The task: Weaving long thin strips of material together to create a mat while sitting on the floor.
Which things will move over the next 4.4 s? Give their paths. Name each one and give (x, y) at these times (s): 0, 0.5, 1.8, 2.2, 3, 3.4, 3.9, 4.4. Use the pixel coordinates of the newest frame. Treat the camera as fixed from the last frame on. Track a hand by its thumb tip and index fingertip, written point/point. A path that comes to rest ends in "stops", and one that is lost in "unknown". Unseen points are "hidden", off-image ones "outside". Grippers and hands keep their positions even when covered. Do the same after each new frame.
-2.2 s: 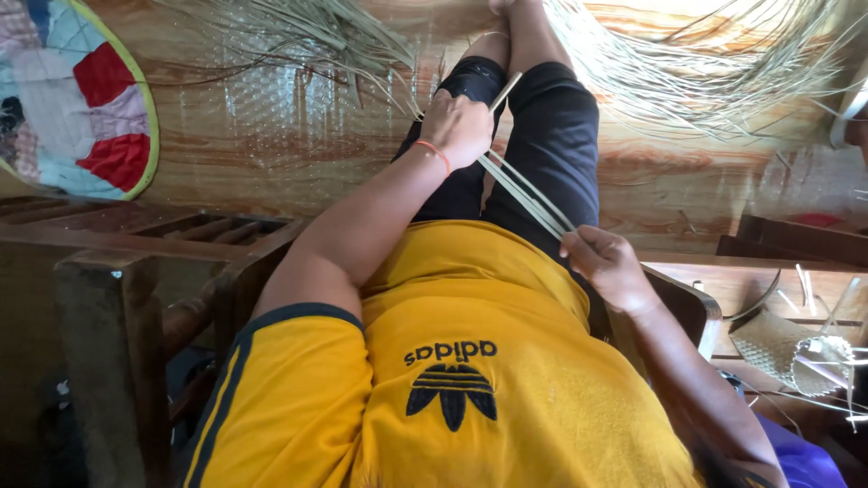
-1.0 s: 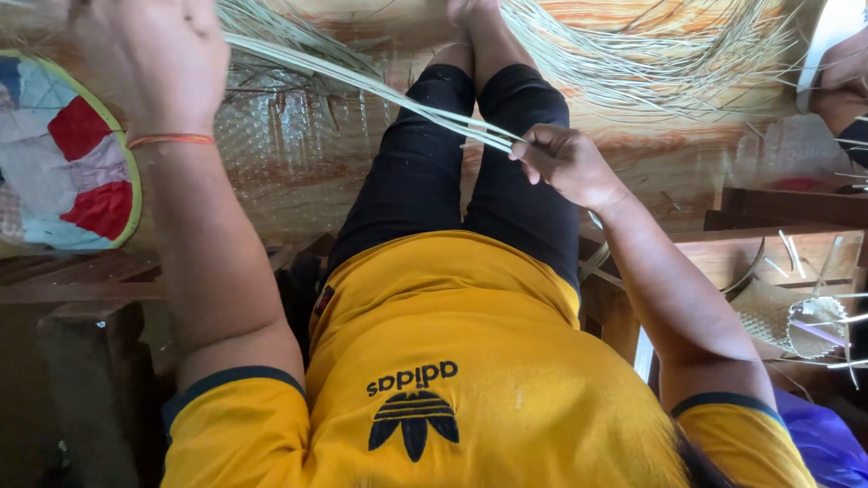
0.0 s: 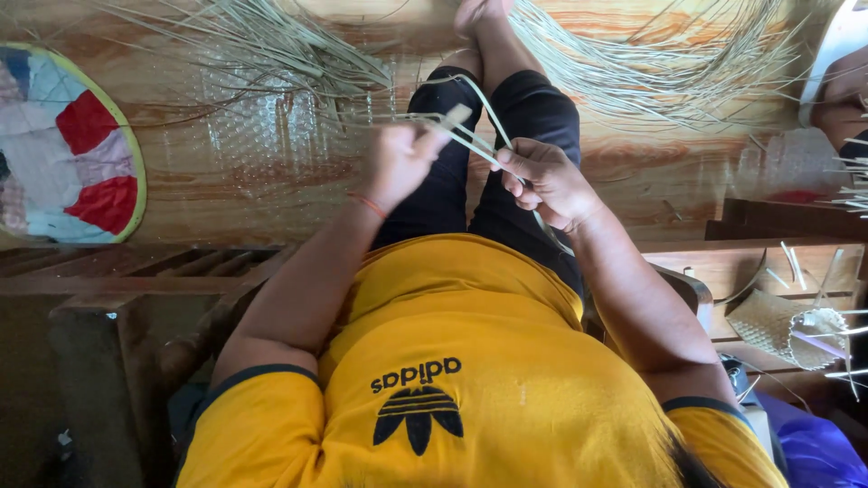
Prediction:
flat bamboo scraper stick: (445, 126) (444, 143) hidden (415, 132) (432, 146) (439, 149) (438, 147) (277, 57)
small bunch of thin pale green strips: (480, 145) (469, 136) (374, 89) (465, 136) (472, 140) (478, 146) (468, 141) (415, 130)
left hand: (439, 131)/(424, 159) (478, 145)/(478, 171) outside (450, 147)/(441, 160) (475, 154)/(466, 161) (480, 156)/(470, 169) (482, 151)/(471, 172) (314, 50)/(316, 65)
right hand: (496, 151)/(499, 166) (479, 153)/(479, 179) (486, 177)/(479, 195) (487, 167)/(471, 181) (490, 164)/(482, 168) (488, 167)/(484, 170) (484, 174)/(476, 188) (491, 181)/(483, 191)

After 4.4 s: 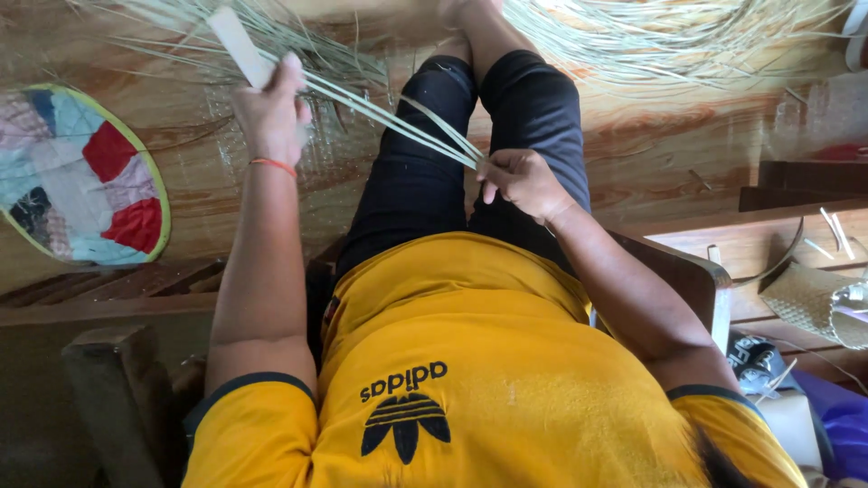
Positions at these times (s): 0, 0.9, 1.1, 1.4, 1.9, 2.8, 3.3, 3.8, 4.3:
flat bamboo scraper stick: (258, 70) (491, 145) (492, 136) (496, 136) (417, 71) (508, 139) (535, 160) (523, 154) (516, 153)
small bunch of thin pale green strips: (403, 127) (408, 147) (404, 143) (404, 147) (449, 157) (497, 126) (432, 146) (420, 160) (416, 161)
left hand: (293, 59)/(298, 74) (497, 152)/(475, 169) (494, 148)/(478, 164) (494, 148)/(482, 163) (405, 100)/(398, 102) (515, 149)/(490, 171) (523, 161)/(505, 178) (522, 160)/(503, 182) (518, 158)/(493, 182)
right hand: (486, 171)/(479, 182) (477, 185)/(477, 198) (475, 182)/(475, 195) (474, 185)/(476, 198) (481, 179)/(481, 190) (516, 187)/(517, 196) (518, 187)/(523, 204) (517, 193)/(522, 204) (503, 195)/(513, 208)

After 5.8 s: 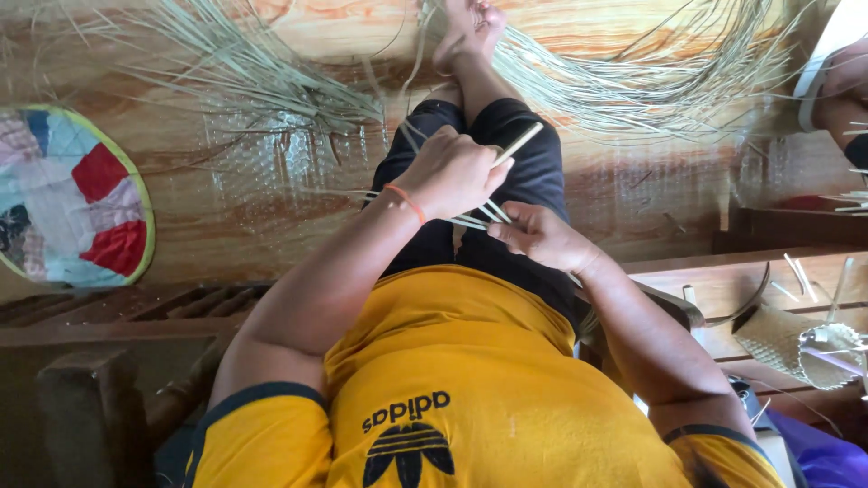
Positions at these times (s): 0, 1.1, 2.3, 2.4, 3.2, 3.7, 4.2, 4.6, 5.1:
flat bamboo scraper stick: (507, 153) (506, 169) (524, 187) (526, 186) (367, 101) (397, 115) (510, 174) (313, 104) (484, 167)
small bunch of thin pale green strips: (477, 220) (413, 194) (405, 209) (405, 210) (429, 198) (441, 216) (393, 211) (417, 192) (444, 214)
left hand: (510, 162)/(477, 180) (503, 185)/(492, 186) (526, 196)/(504, 207) (527, 197)/(507, 208) (362, 121)/(360, 129) (406, 123)/(404, 153) (510, 183)/(491, 195) (313, 117)/(309, 135) (506, 165)/(494, 193)
right hand: (491, 231)/(499, 241) (493, 231)/(492, 246) (504, 237)/(506, 250) (505, 239)/(505, 248) (493, 238)/(486, 253) (494, 221)/(495, 240) (489, 232)/(494, 242) (508, 228)/(500, 237) (496, 222)/(486, 213)

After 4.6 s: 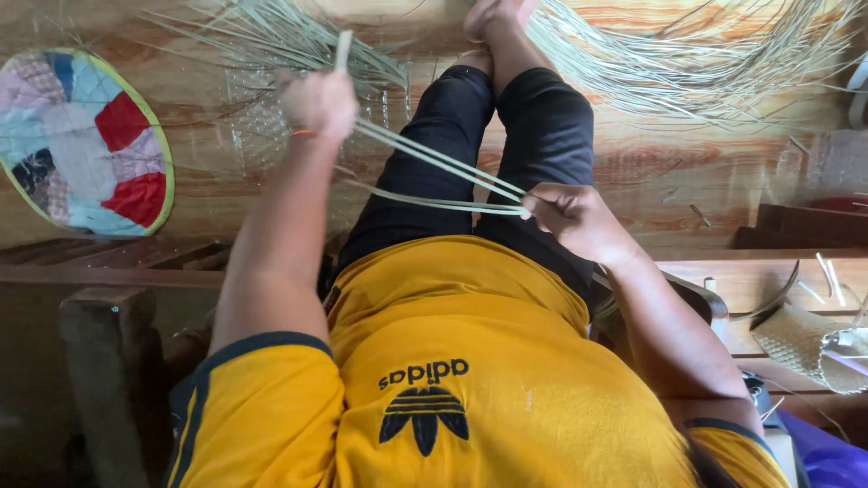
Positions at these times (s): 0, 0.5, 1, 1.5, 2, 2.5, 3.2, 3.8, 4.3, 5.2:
flat bamboo scraper stick: (340, 68) (512, 144) (503, 184) (497, 127) (280, 90) (510, 155) (501, 125) (396, 69) (529, 147) (485, 141)
small bunch of thin pale green strips: (441, 165) (468, 188) (404, 180) (453, 167) (408, 172) (429, 165) (483, 178) (514, 135) (551, 128) (521, 141)
left hand: (339, 82)/(334, 100) (535, 142)/(520, 172) (508, 182)/(500, 196) (481, 146)/(475, 162) (281, 114)/(276, 126) (530, 150)/(509, 172) (489, 141)/(492, 139) (398, 79)/(392, 85) (531, 149)/(530, 136) (527, 145)/(516, 165)
right hand: (533, 207)/(524, 216) (522, 200)/(511, 190) (499, 210)/(505, 211) (510, 213)/(501, 201) (541, 211)/(528, 210) (535, 184)/(530, 201) (520, 196)/(510, 216) (649, 154)/(648, 161) (516, 192)/(510, 190) (522, 170)/(516, 176)

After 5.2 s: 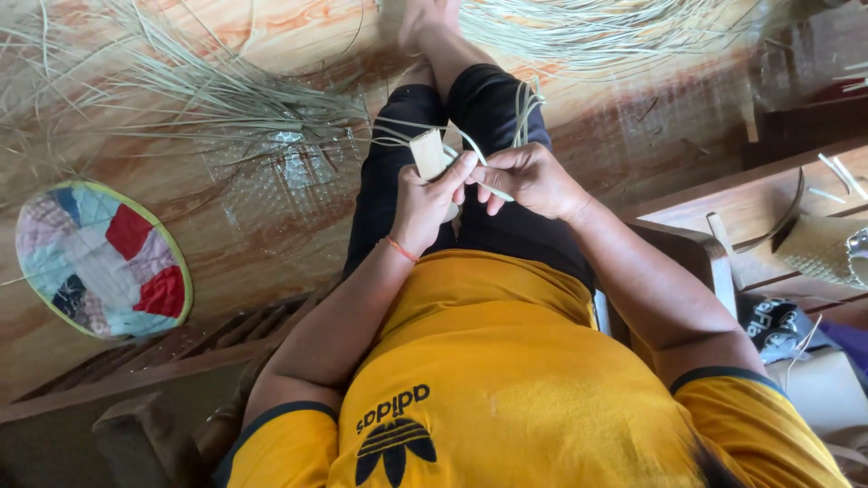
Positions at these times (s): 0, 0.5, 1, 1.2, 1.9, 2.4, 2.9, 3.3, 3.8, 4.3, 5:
flat bamboo scraper stick: (433, 163) (432, 169) (429, 168) (420, 165) (417, 168) (423, 171) (420, 167) (213, 128) (363, 145) (482, 152) (358, 107)
small bunch of thin pale green strips: (468, 152) (468, 171) (461, 161) (460, 160) (455, 159) (460, 169) (456, 167) (374, 151) (431, 172) (394, 172) (419, 190)
left hand: (473, 155)/(470, 175) (471, 159)/(469, 176) (474, 164)/(473, 168) (470, 171)/(463, 149) (467, 173)/(455, 145) (463, 163)/(467, 175) (462, 155)/(461, 177) (234, 98)/(235, 101) (380, 125)/(393, 131) (489, 165)/(473, 172) (359, 128)/(355, 128)
right hand: (478, 178)/(475, 184) (472, 191)/(475, 208) (473, 184)/(471, 196) (471, 184)/(470, 191) (474, 175)/(475, 187) (468, 189)/(467, 201) (466, 183)/(465, 200) (477, 192)/(474, 204) (474, 195)/(473, 209) (479, 204)/(479, 219) (480, 228)/(475, 242)

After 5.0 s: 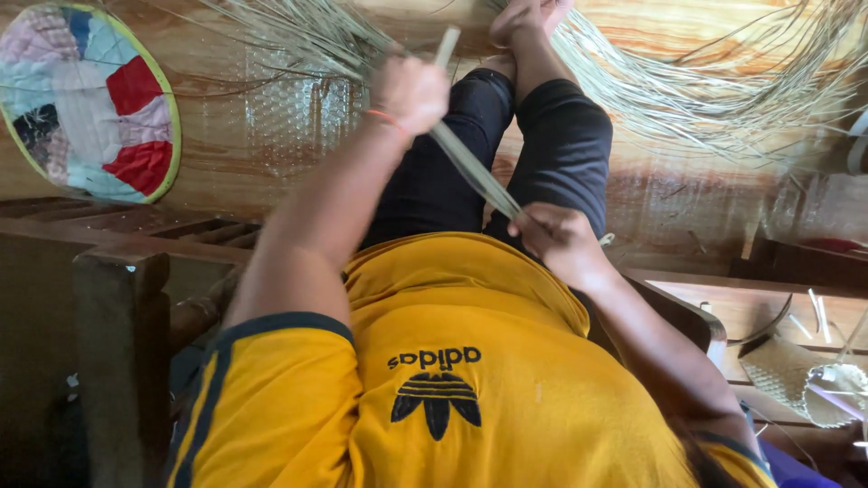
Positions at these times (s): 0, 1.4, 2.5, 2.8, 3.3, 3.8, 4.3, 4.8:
flat bamboo scraper stick: (439, 62) (571, 174) (530, 124) (570, 191) (514, 88) (362, 34) (562, 178) (451, 92)
small bunch of thin pale green strips: (471, 167) (460, 152) (517, 191) (482, 144) (516, 185) (453, 163) (453, 158) (475, 185)
left hand: (432, 83)/(426, 82) (563, 184)/(533, 195) (532, 131)/(513, 153) (577, 194)/(563, 189) (506, 104)/(501, 105) (371, 30)/(367, 62) (560, 189)/(529, 200) (436, 115)/(430, 125)
right hand: (522, 225)/(512, 236) (534, 222)/(530, 229) (540, 208)/(540, 219) (552, 211)/(562, 217) (537, 205)/(533, 215) (529, 234)/(519, 250) (529, 229)/(526, 240) (526, 234)/(518, 256)

